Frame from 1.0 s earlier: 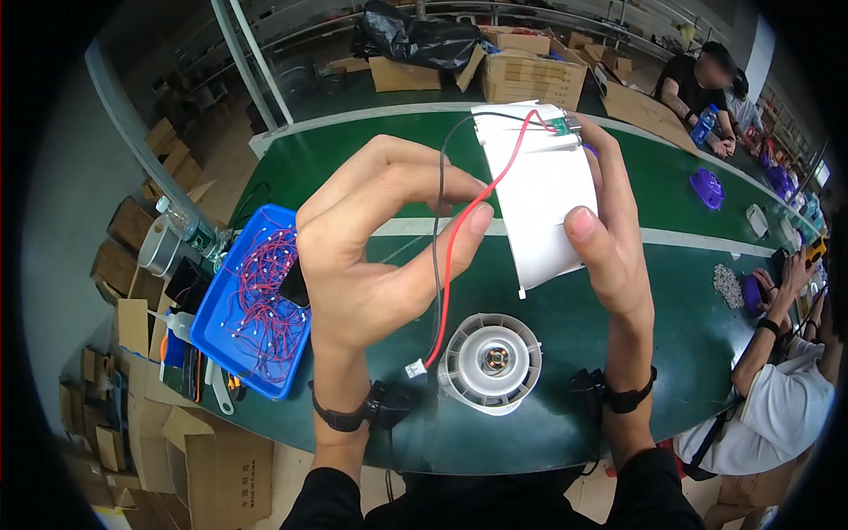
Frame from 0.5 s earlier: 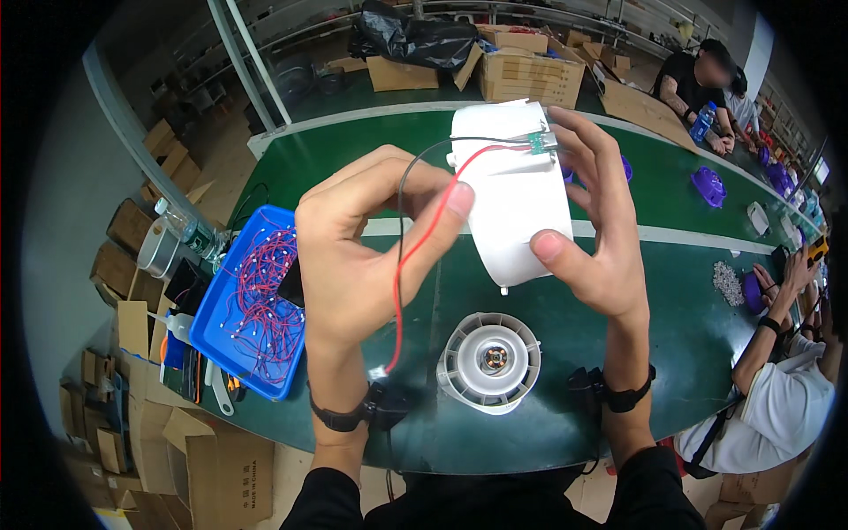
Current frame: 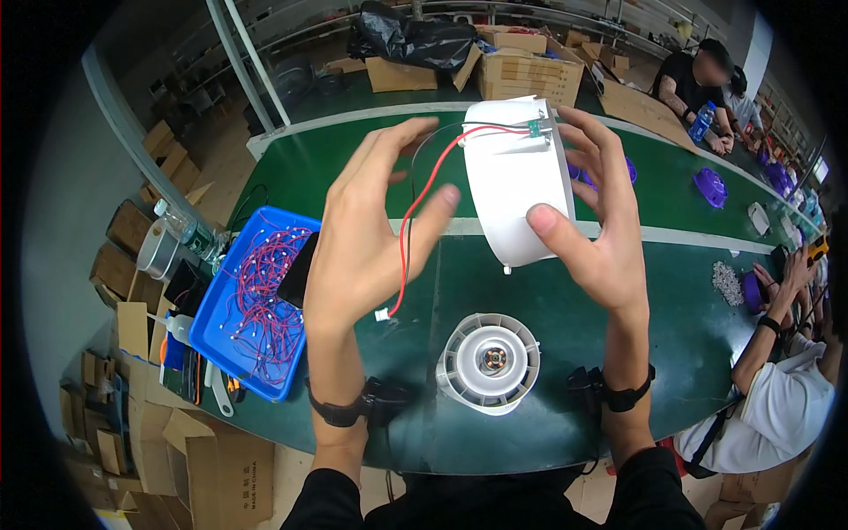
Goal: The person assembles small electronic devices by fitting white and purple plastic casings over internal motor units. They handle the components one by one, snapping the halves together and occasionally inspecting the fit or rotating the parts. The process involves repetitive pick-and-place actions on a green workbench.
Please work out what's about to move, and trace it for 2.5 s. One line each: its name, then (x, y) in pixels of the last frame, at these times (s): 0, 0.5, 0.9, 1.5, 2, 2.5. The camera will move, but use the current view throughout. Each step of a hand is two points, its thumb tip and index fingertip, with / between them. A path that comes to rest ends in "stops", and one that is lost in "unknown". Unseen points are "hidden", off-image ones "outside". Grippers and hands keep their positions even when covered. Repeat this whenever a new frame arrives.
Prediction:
white plastic ring casing with red and black wires: (519, 180) (494, 196) (520, 197) (506, 245) (493, 192) (310, 219)
left hand: (460, 192)/(432, 133) (471, 180)/(452, 115) (444, 319)/(447, 96) (437, 186)/(462, 136) (318, 135)/(332, 113) (262, 132)/(282, 112)
right hand: (525, 212)/(564, 112) (502, 264)/(545, 115) (525, 327)/(607, 130) (498, 349)/(486, 235) (479, 197)/(493, 150) (480, 390)/(433, 312)

